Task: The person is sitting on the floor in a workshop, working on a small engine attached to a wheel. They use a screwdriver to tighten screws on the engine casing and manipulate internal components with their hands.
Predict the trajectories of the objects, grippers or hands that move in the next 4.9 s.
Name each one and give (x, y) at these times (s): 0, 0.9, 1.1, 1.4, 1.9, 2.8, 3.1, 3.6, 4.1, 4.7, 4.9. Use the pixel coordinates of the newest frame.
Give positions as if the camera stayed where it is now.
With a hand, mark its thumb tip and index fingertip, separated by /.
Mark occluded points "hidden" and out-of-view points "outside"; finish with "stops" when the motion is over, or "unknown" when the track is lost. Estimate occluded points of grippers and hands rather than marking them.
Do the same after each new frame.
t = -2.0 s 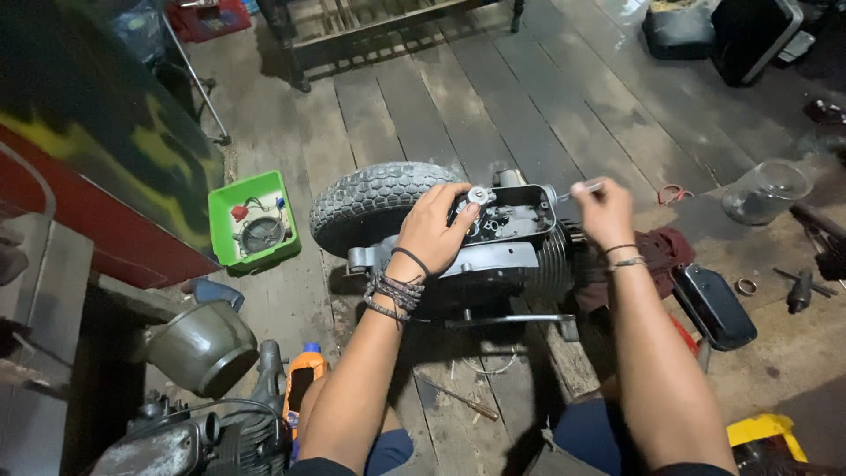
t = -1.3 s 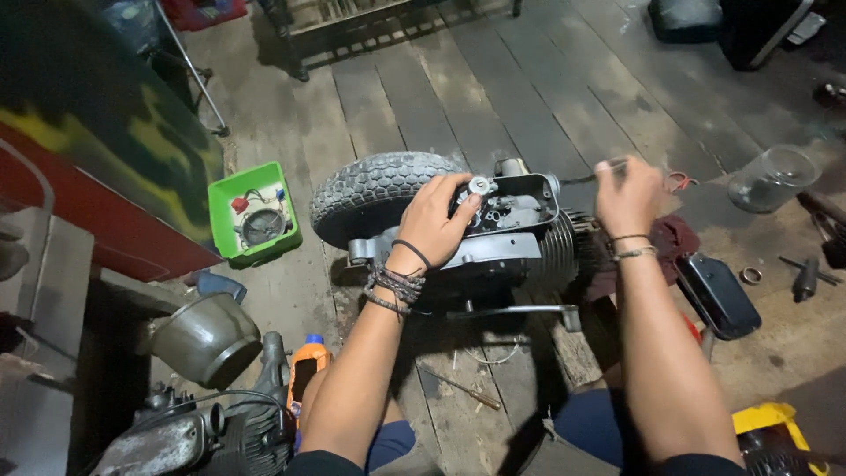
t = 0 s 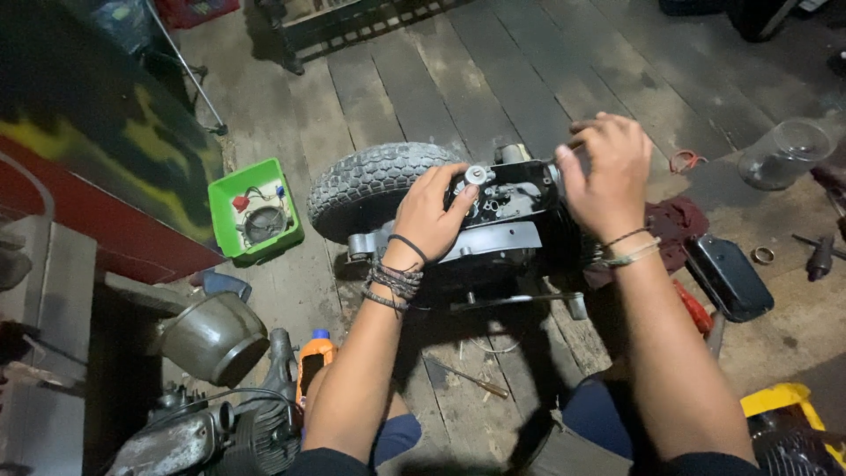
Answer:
slim grey screwdriver-like tool: (562, 149) (582, 165) (607, 162) (577, 174) (609, 168) (595, 161) (616, 156) (617, 156) (620, 147) (610, 153) (578, 174)
right hand: (562, 146)/(570, 149) (586, 155)/(586, 157) (608, 158)/(629, 156) (580, 167)/(584, 171) (609, 161)/(632, 166) (597, 152)/(599, 157) (627, 149)/(635, 156) (627, 150)/(628, 157) (622, 147)/(632, 148) (613, 151)/(617, 158) (579, 165)/(582, 172)

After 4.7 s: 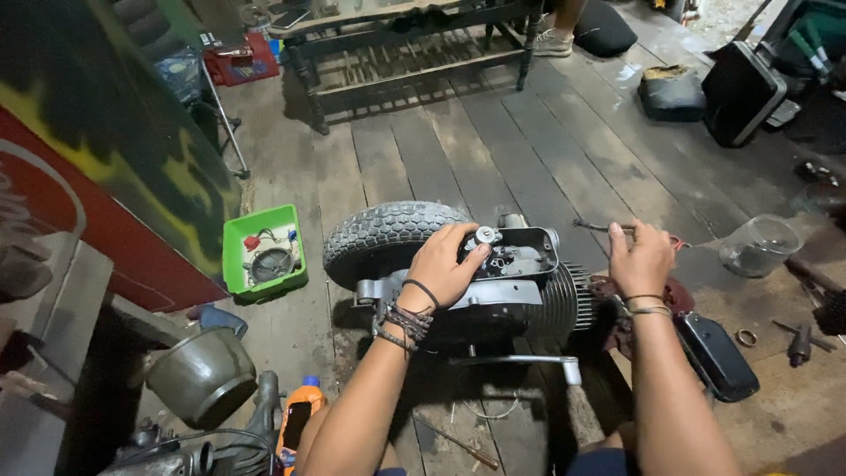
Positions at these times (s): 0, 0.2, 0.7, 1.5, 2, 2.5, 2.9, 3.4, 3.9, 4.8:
slim grey screwdriver-like tool: (605, 229) (577, 245) (591, 222) (604, 240) (606, 234) (599, 236) (599, 236) (592, 232) (578, 238) (590, 236)
right hand: (608, 227)/(611, 234) (578, 236)/(580, 243) (607, 220)/(583, 221) (611, 225)/(608, 233) (615, 219)/(614, 224) (612, 222)/(608, 223) (609, 221)/(604, 223) (606, 218)/(602, 217) (578, 223)/(574, 228) (596, 224)/(593, 222)

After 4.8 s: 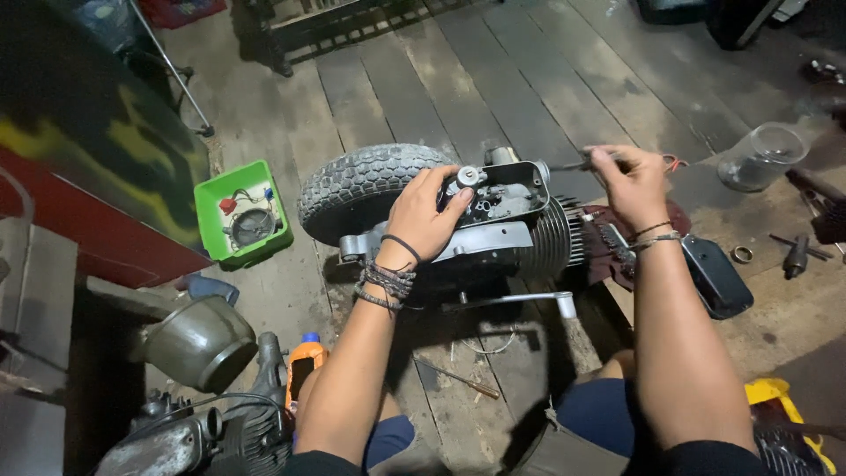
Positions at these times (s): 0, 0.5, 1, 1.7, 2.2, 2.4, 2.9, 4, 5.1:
slim grey screwdriver-like tool: (582, 165) (578, 180) (616, 169) (597, 159) (586, 178) (596, 184) (560, 166) (549, 175) (534, 179)
right hand: (588, 151)/(585, 149) (568, 185)/(585, 185) (614, 175)/(633, 188) (608, 170)/(619, 183) (590, 172)/(602, 180) (596, 182)/(607, 186) (557, 150)/(577, 149) (538, 185)/(549, 180) (536, 193)/(535, 190)

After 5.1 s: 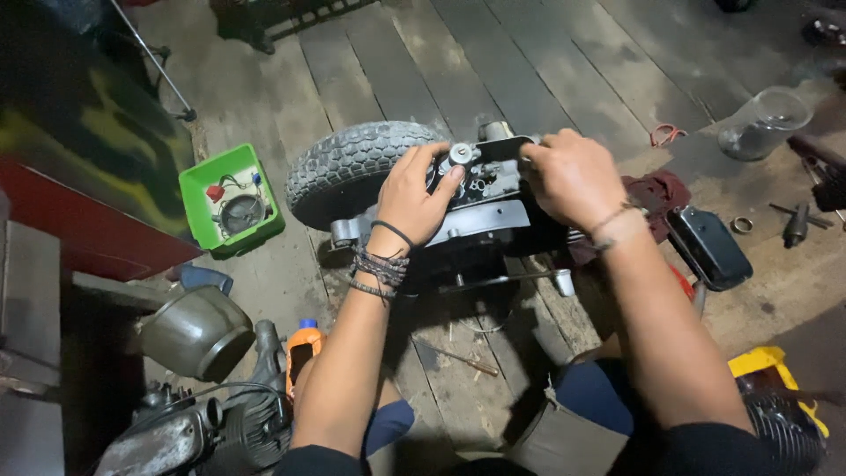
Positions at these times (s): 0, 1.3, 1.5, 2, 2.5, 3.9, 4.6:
right hand: (533, 170)/(532, 168) (527, 167)/(527, 164) (521, 183)/(526, 179) (532, 176)/(532, 160) (529, 165)/(523, 156) (532, 184)/(534, 174) (548, 156)/(535, 141)

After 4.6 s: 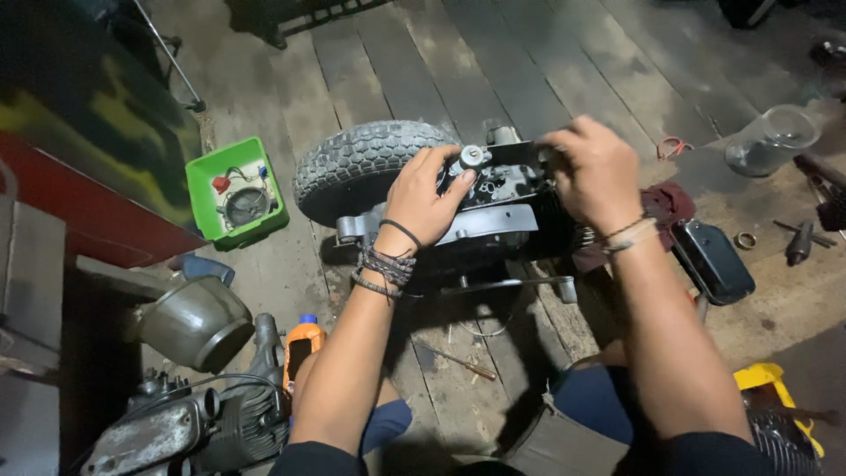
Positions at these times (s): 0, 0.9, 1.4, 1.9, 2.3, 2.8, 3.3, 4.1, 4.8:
slim grey screwdriver-like tool: (546, 155) (552, 146) (462, 124) (470, 115) (517, 107) (558, 99) (530, 157) (539, 153) (509, 162)
left hand: (473, 175)/(459, 152) (409, 147)/(423, 136) (410, 149)/(421, 136) (414, 149)/(421, 134) (419, 149)/(426, 136) (429, 153)/(435, 143) (436, 151)/(443, 147) (448, 166)/(453, 158) (495, 177)/(490, 157)
right hand: (559, 162)/(547, 146) (543, 147)/(531, 139) (457, 121)/(445, 119) (462, 108)/(454, 98) (509, 107)/(504, 106) (557, 95)/(548, 88) (522, 170)/(519, 154) (532, 158)/(528, 146) (508, 171)/(507, 157)

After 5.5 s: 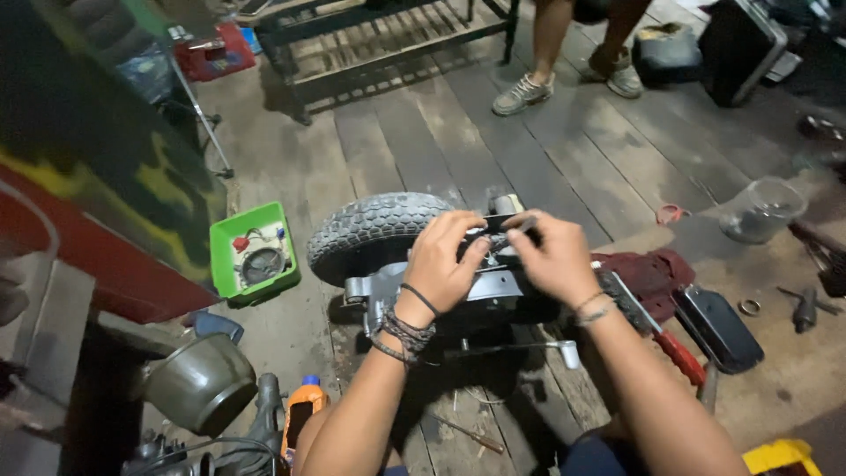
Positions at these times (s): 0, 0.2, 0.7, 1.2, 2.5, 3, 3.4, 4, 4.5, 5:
slim grey screwdriver-like tool: (514, 231) (533, 225) (522, 229) (520, 239) (578, 218) (566, 223) (581, 219) (537, 226) (536, 231) (532, 238)
right hand: (512, 233)/(505, 223) (530, 226)/(527, 216) (523, 238)/(526, 225) (527, 248)/(523, 240) (577, 215)/(581, 211) (558, 227)/(560, 220) (572, 216)/(575, 211) (529, 231)/(530, 218) (531, 237)/(532, 223) (527, 244)/(527, 232)

